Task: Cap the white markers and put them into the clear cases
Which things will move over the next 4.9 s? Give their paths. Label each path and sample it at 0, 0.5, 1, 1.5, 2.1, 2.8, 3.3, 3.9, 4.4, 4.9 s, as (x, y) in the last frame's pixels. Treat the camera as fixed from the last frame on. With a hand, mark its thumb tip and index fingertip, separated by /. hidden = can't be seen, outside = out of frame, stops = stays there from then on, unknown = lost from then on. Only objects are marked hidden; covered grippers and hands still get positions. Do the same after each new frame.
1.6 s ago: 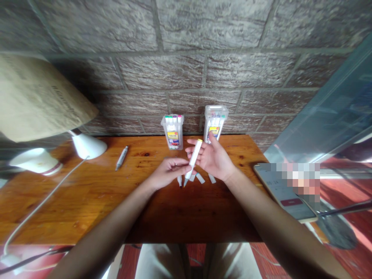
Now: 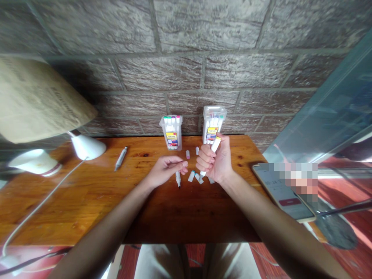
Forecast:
white marker with yellow tip: (209, 159) (208, 160) (199, 163) (201, 228) (201, 228) (198, 179) (186, 172) (185, 173) (185, 171) (190, 167)
white cap with yellow end: (216, 143) (216, 144) (207, 145) (205, 148) (207, 146) (210, 141) (206, 143) (197, 149) (192, 155) (194, 152)
left hand: (189, 165)/(187, 169) (189, 165)/(186, 169) (192, 172)/(193, 174) (199, 177)/(200, 174) (205, 197)/(185, 205) (199, 164)/(198, 168) (189, 159)/(192, 161) (190, 161)/(193, 165) (188, 163)/(193, 165) (192, 162)/(199, 159)
right hand: (220, 129)/(218, 156) (221, 129)/(218, 157) (217, 132)/(205, 158) (207, 135)/(206, 154) (210, 132)/(206, 148) (211, 131)/(202, 137) (209, 133)/(202, 138) (198, 144)/(193, 143) (195, 148)/(186, 148) (198, 147)/(190, 145)

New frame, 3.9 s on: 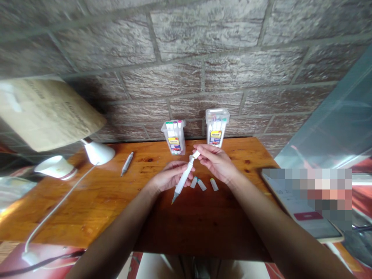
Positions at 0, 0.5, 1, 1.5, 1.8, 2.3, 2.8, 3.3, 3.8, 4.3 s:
white marker with yellow tip: (183, 180) (183, 178) (187, 175) (188, 173) (188, 177) (172, 177) (165, 173) (168, 174) (171, 171) (183, 177)
white cap with yellow end: (196, 154) (191, 160) (193, 158) (195, 157) (193, 160) (173, 159) (157, 156) (163, 157) (170, 152) (191, 157)
left hand: (189, 167)/(193, 170) (187, 169)/(194, 171) (190, 168)/(199, 165) (193, 167)/(201, 161) (192, 163)/(204, 171) (170, 146)/(170, 175) (152, 146)/(157, 170) (157, 146)/(162, 170) (168, 146)/(179, 158) (190, 162)/(200, 164)
right hand: (197, 149)/(193, 148) (194, 154)/(186, 154) (196, 153)/(188, 151) (197, 151)/(194, 150) (195, 154)/(192, 153) (190, 151)/(185, 154) (190, 150)/(187, 156) (188, 153)/(187, 158) (192, 156)/(193, 161) (194, 152)/(190, 147)

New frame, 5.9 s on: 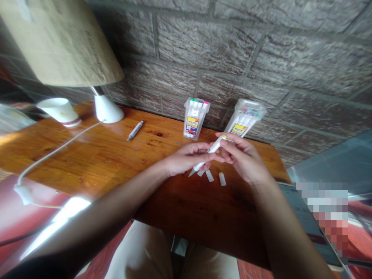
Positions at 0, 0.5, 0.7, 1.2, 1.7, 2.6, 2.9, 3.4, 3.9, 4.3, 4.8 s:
white marker with yellow tip: (206, 157) (209, 153) (209, 153) (211, 151) (212, 151) (217, 153) (216, 152) (234, 145) (239, 152) (238, 156) (233, 158)
white cap with yellow end: (220, 141) (224, 140) (225, 137) (225, 134) (225, 135) (229, 135) (229, 134) (250, 124) (259, 138) (260, 142) (252, 144)
left hand: (220, 157)/(222, 157) (221, 155)/(218, 160) (220, 154)/(218, 162) (219, 153)/(220, 159) (221, 153)/(220, 159) (219, 154)/(219, 163) (221, 153)/(221, 160) (207, 136)/(210, 148) (207, 138)/(210, 150) (206, 138)/(209, 151) (211, 145)/(211, 156)
right hand: (221, 143)/(217, 135) (218, 149)/(218, 133) (219, 146)/(219, 131) (226, 139)/(222, 130) (226, 139)/(223, 134) (220, 144)/(215, 134) (217, 143)/(208, 143) (243, 128)/(231, 131) (273, 124)/(253, 154) (269, 130)/(254, 157) (258, 130)/(242, 147)

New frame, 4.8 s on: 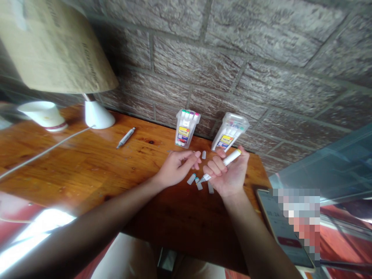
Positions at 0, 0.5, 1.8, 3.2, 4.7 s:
white marker with yellow tip: (219, 167) (216, 165) (203, 173) (199, 166) (216, 160)
white cap with yellow end: (235, 155) (232, 155) (213, 152) (207, 145) (229, 144)
left hand: (199, 155)/(200, 166) (209, 178)/(206, 166) (208, 172)/(213, 176) (205, 158)/(212, 165) (208, 161)/(206, 169)
right hand: (241, 142)/(227, 158) (239, 143)/(222, 155) (216, 144)/(208, 145) (199, 167)/(206, 136) (246, 137)/(225, 146)

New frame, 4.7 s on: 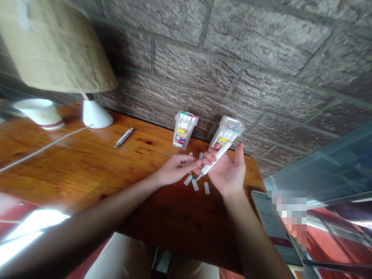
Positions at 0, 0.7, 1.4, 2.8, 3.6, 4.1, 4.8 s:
white marker with yellow tip: (213, 162) (215, 172) (203, 166) (187, 163) (188, 166) (185, 163) (188, 167)
white cap with yellow end: (226, 146) (232, 158) (220, 155) (204, 162) (205, 165) (208, 162) (205, 165)
left hand: (205, 163)/(202, 170) (198, 152)/(196, 162) (204, 175)/(201, 173) (195, 165)/(196, 160) (197, 169)/(199, 163) (196, 166)/(198, 162) (197, 170)/(196, 168)
right hand: (241, 141)/(221, 148) (237, 145)/(225, 158) (229, 142)/(218, 155) (200, 169)/(198, 159) (203, 171)/(198, 162) (206, 168)/(202, 158) (202, 171)/(198, 162)

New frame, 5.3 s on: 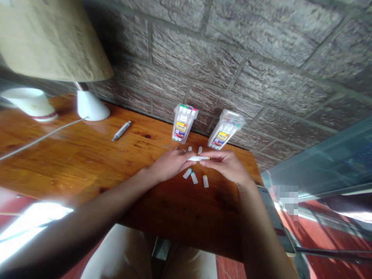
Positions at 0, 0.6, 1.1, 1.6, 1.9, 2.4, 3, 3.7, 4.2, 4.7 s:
white marker with yellow tip: (187, 160) (194, 167) (196, 169) (194, 171) (196, 171) (192, 158) (198, 156) (196, 170) (188, 149) (181, 141)
white cap with yellow end: (204, 158) (211, 169) (212, 172) (211, 174) (213, 173) (207, 154) (212, 149) (205, 151) (186, 133) (174, 126)
white cap with pale yellow end: (206, 181) (206, 181) (206, 181) (206, 181) (206, 181) (206, 181) (206, 181) (206, 181) (205, 182) (206, 157)
left hand: (195, 163)/(194, 161) (200, 172)/(197, 171) (201, 175)/(196, 171) (196, 172)/(198, 169) (201, 174)/(201, 169) (201, 161)/(201, 156) (205, 158)/(208, 161) (205, 161)/(208, 158) (191, 139)/(191, 140) (180, 130)/(182, 132)
right hand: (202, 164)/(198, 156) (226, 134)/(206, 140) (232, 135)/(207, 140) (221, 136)/(204, 144) (229, 133)/(210, 143) (212, 148)/(209, 145) (206, 154)/(206, 145) (206, 149)/(201, 147) (202, 182)/(202, 175) (207, 161)/(208, 158)

